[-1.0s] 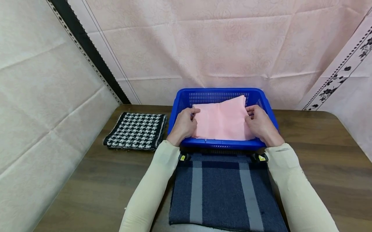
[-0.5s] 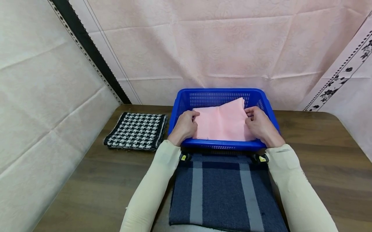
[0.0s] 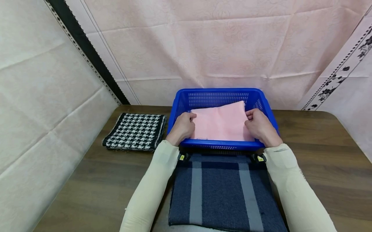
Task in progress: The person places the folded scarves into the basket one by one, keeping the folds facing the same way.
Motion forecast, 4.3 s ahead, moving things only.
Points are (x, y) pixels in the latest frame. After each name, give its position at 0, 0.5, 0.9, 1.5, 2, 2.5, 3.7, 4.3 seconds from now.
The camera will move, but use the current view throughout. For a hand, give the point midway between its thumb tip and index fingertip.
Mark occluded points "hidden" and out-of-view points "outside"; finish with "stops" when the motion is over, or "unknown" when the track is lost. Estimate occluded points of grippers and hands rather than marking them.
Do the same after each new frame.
left hand: (193, 119) (193, 120) (195, 122) (199, 120) (199, 130) (200, 128) (205, 122) (193, 131)
right hand: (244, 117) (247, 119) (242, 123) (238, 126) (233, 132) (233, 130) (238, 130) (242, 137)

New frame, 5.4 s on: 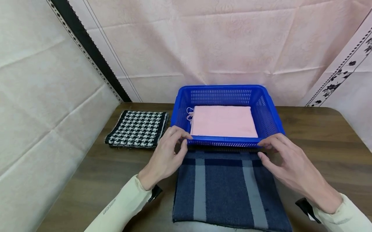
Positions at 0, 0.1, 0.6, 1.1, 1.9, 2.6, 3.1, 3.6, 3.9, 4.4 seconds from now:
left hand: (187, 141) (187, 143) (187, 152) (183, 157) (183, 164) (184, 164) (184, 164) (184, 164) (184, 171) (183, 179)
right hand: (258, 152) (257, 154) (258, 158) (257, 162) (261, 168) (257, 168) (257, 169) (261, 173) (263, 180) (260, 179)

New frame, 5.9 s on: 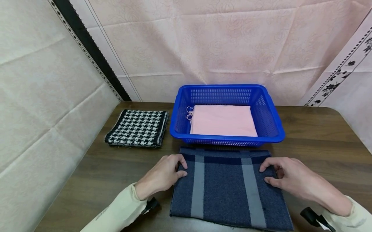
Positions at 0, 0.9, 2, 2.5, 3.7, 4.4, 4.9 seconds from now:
folded navy scarf with grey stripes: (227, 184) (227, 184) (230, 185) (230, 186) (231, 184) (233, 183) (234, 180)
left hand: (185, 172) (184, 171) (184, 171) (183, 171) (182, 169) (181, 167) (180, 166)
right hand: (261, 177) (264, 176) (268, 175) (270, 176) (272, 172) (275, 170) (279, 167)

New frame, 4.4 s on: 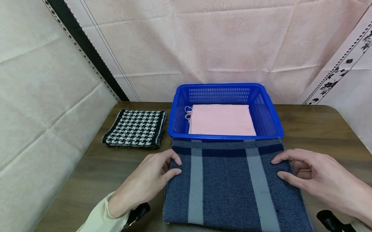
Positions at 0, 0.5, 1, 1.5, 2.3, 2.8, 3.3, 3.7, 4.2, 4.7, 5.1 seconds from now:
folded navy scarf with grey stripes: (232, 182) (233, 180) (236, 175) (235, 168) (234, 161) (233, 154) (236, 151) (235, 146) (232, 141) (231, 136) (232, 132)
left hand: (180, 168) (178, 166) (179, 163) (178, 157) (177, 148) (177, 141) (179, 136) (180, 132) (178, 128) (180, 123) (182, 118)
right hand: (274, 169) (278, 166) (282, 161) (282, 153) (279, 146) (278, 139) (280, 133) (279, 128) (275, 122) (274, 117) (275, 114)

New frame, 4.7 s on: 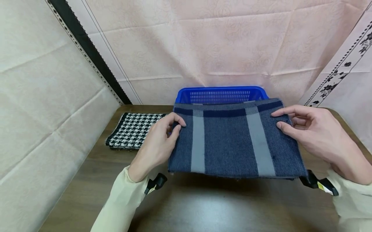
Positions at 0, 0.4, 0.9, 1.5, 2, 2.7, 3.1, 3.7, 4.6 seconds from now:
folded navy scarf with grey stripes: (231, 138) (232, 134) (231, 131) (229, 127) (229, 124) (229, 120) (228, 118) (228, 114) (227, 111)
left hand: (181, 126) (183, 121) (186, 121) (185, 117) (186, 115) (187, 109) (187, 107) (188, 102) (188, 99)
right hand: (273, 119) (273, 116) (273, 112) (269, 110) (267, 107) (268, 102) (266, 99) (266, 97) (263, 93)

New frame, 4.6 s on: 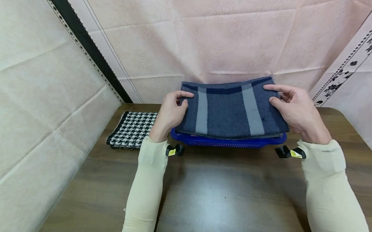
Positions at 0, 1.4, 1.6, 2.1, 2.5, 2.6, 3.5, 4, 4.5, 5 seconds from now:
folded navy scarf with grey stripes: (228, 110) (226, 109) (226, 109) (225, 113) (224, 117) (224, 117) (224, 120) stops
left hand: (189, 98) (191, 98) (191, 99) (191, 102) (192, 105) (193, 105) (194, 110) (195, 112) (199, 115) (200, 124)
right hand: (265, 92) (259, 94) (259, 95) (256, 99) (256, 103) (256, 104) (253, 107) (252, 106) (249, 114) (246, 117)

